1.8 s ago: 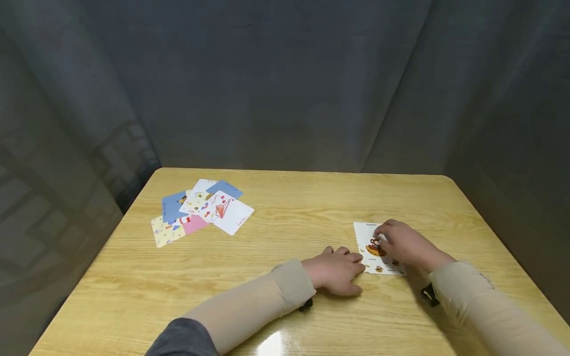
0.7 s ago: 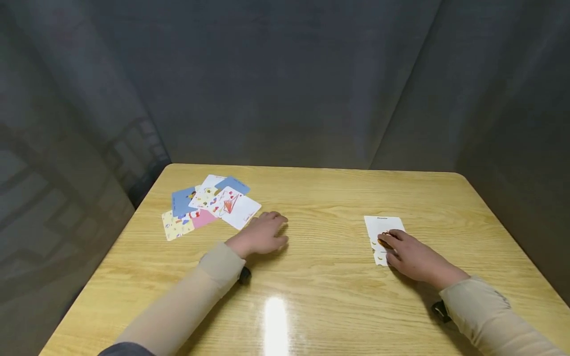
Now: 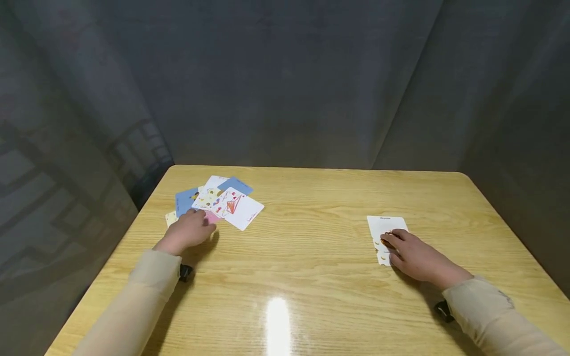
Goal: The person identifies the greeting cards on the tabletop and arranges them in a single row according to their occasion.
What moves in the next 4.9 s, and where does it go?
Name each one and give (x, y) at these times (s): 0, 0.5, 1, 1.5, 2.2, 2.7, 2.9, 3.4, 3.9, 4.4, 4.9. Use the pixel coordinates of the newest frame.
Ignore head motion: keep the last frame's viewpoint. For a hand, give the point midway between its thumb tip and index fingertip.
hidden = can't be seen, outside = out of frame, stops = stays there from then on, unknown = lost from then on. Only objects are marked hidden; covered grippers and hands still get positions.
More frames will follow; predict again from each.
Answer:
pink and yellow card: (193, 219) (193, 221) (194, 224) (205, 231) (206, 232) (205, 234) (204, 235) (204, 234) (204, 237) (206, 242) (209, 244)
left hand: (212, 227) (213, 235) (217, 241) (229, 249) (220, 235) (212, 237) (206, 238) (203, 238) (202, 244) (205, 242) (214, 243)

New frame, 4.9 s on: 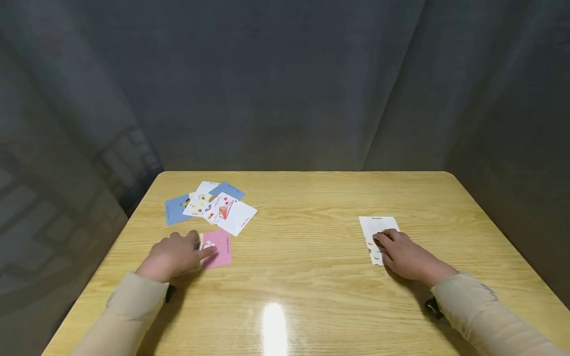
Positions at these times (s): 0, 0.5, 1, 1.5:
pink and yellow card: (202, 250) (196, 250) (191, 253) (191, 247)
left hand: (207, 249) (209, 249) (195, 246) (179, 226)

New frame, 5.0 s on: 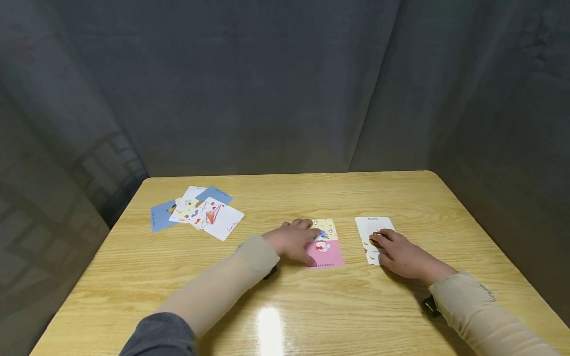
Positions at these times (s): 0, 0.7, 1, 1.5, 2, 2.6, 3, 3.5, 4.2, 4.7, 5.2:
pink and yellow card: (322, 241) (337, 241) stops
white card with red paper plane: (216, 218) (216, 218) (216, 218) (216, 218) (216, 218) (216, 218) (216, 218) (215, 217) (218, 215) (222, 213) (236, 212)
left hand: (322, 249) (337, 250) (338, 250) (326, 241) (279, 227) (222, 218) (215, 216) (217, 225) (209, 216) (201, 200) (216, 195)
right hand: (379, 248) (380, 249) (381, 249) (359, 258) stops

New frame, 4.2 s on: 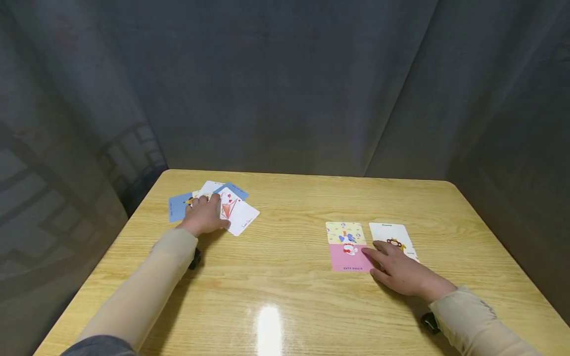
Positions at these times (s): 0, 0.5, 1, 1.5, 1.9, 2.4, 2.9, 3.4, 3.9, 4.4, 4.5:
white card with red paper plane: (234, 211) (239, 209) (252, 208) (280, 225) (294, 235) (300, 239) (299, 240) (300, 243) stops
left hand: (225, 211) (219, 195) (233, 191) (266, 203) (284, 210) (293, 215) (295, 217) (297, 223) (297, 227) (269, 212) (258, 207)

